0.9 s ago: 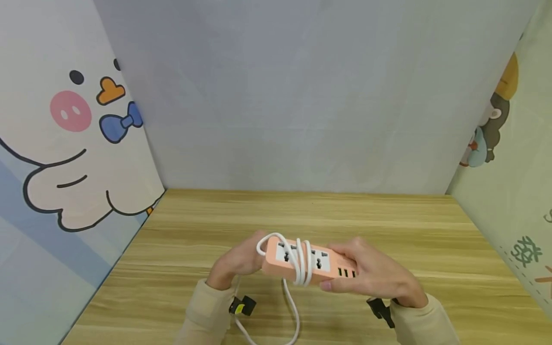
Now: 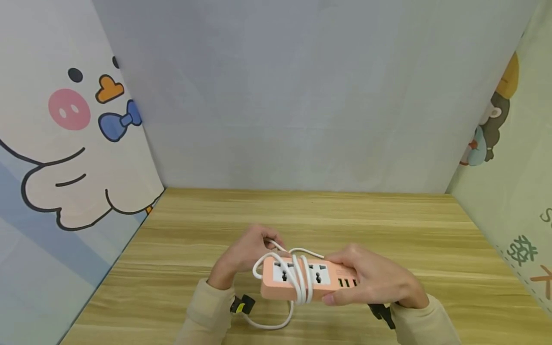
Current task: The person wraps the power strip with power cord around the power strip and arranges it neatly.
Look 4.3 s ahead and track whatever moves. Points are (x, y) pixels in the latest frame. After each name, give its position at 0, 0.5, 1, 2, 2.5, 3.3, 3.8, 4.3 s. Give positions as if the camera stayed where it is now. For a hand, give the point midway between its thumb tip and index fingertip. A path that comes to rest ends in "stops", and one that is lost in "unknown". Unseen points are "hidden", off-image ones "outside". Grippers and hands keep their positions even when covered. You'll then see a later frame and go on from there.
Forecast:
pink power strip with white cord: (310, 278) (310, 288) (309, 285) (308, 267) (309, 257) (314, 246) (315, 241) (317, 235)
left hand: (284, 250) (290, 251) (289, 250) (289, 243) (294, 243) (299, 251) (301, 254) (305, 254)
right hand: (315, 284) (318, 293) (318, 290) (310, 279) (312, 267) (314, 256) (312, 250) (316, 246)

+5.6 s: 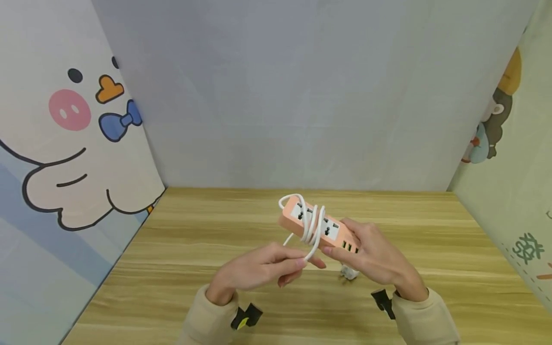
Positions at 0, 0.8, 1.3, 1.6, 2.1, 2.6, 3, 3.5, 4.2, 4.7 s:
pink power strip with white cord: (321, 229) (320, 231) (313, 241) (316, 245) (313, 258) (307, 286) (309, 288) (310, 299) (309, 307) (306, 309)
left hand: (307, 265) (306, 265) (304, 256) (303, 257) (300, 256) (286, 255) (286, 242) (290, 241) stops
right hand: (319, 239) (319, 242) (313, 249) (316, 253) (318, 267) (314, 291) (316, 293) (316, 302) (324, 308) (321, 309)

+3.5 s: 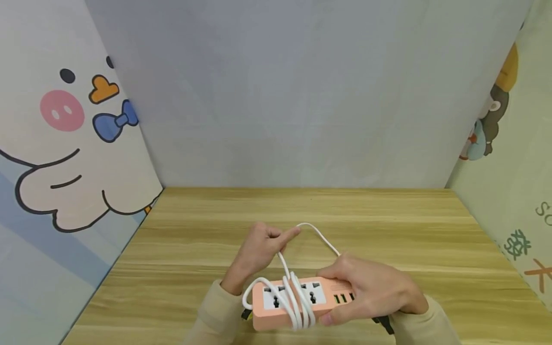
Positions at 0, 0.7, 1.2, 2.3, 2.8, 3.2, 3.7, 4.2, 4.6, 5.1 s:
pink power strip with white cord: (305, 300) (304, 308) (301, 310) (300, 283) (303, 267) (305, 258) (308, 240) (311, 227) (316, 220) (322, 215)
left hand: (286, 241) (287, 242) (286, 245) (278, 238) (279, 242) (286, 241) (289, 237) (293, 236) (296, 239) (302, 245)
right hand: (311, 304) (319, 310) (316, 311) (309, 289) (310, 277) (312, 267) (307, 246) (308, 235) (316, 232) (320, 229)

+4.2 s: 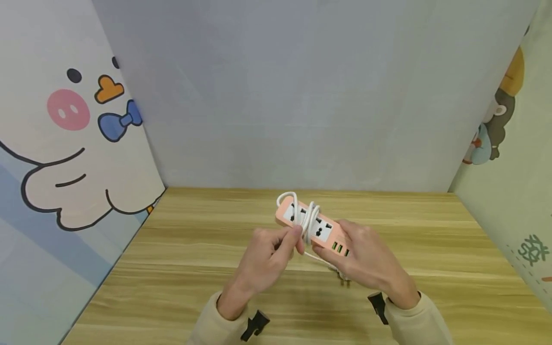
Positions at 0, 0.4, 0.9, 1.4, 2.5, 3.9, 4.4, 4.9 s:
pink power strip with white cord: (315, 229) (320, 221) (326, 216) (334, 211) (340, 218) (317, 274) (315, 285) (313, 295)
left hand: (297, 238) (300, 241) (306, 247) (312, 255) (304, 260) (289, 261) (291, 257) (299, 263)
right hand: (312, 237) (320, 234) (324, 231) (331, 224) (332, 229) (316, 280) (317, 291) (318, 300)

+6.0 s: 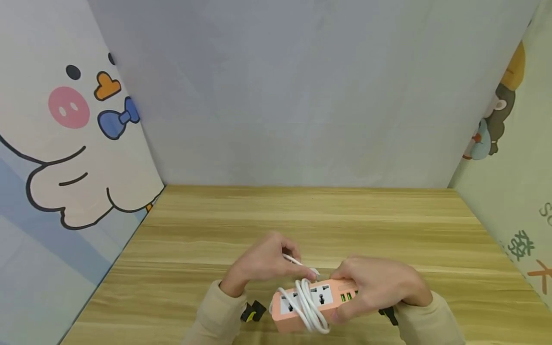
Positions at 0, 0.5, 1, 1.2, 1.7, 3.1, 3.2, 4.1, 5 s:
pink power strip with white cord: (316, 302) (313, 297) (315, 288) (318, 275) (321, 257) (338, 224) (338, 223) (329, 245) (319, 269)
left hand: (301, 270) (297, 264) (294, 254) (291, 248) (301, 245) (324, 273) (323, 272) (317, 262) (302, 264)
right hand: (329, 306) (326, 303) (325, 293) (325, 283) (325, 266) (333, 233) (333, 233) (327, 256) (324, 279)

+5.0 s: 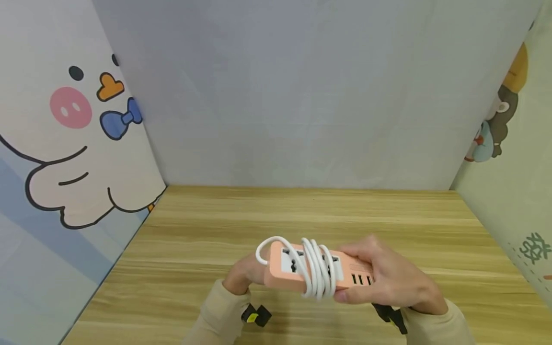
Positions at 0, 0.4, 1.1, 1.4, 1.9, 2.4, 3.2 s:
pink power strip with white cord: (320, 270) (315, 291) (310, 314) (310, 315) (308, 310) (308, 310) (311, 295)
left hand: (302, 265) (300, 276) (300, 287) (301, 287) (302, 278) (299, 277) (293, 263)
right hand: (325, 279) (323, 296) (327, 315) (328, 315) (327, 309) (326, 309) (324, 299)

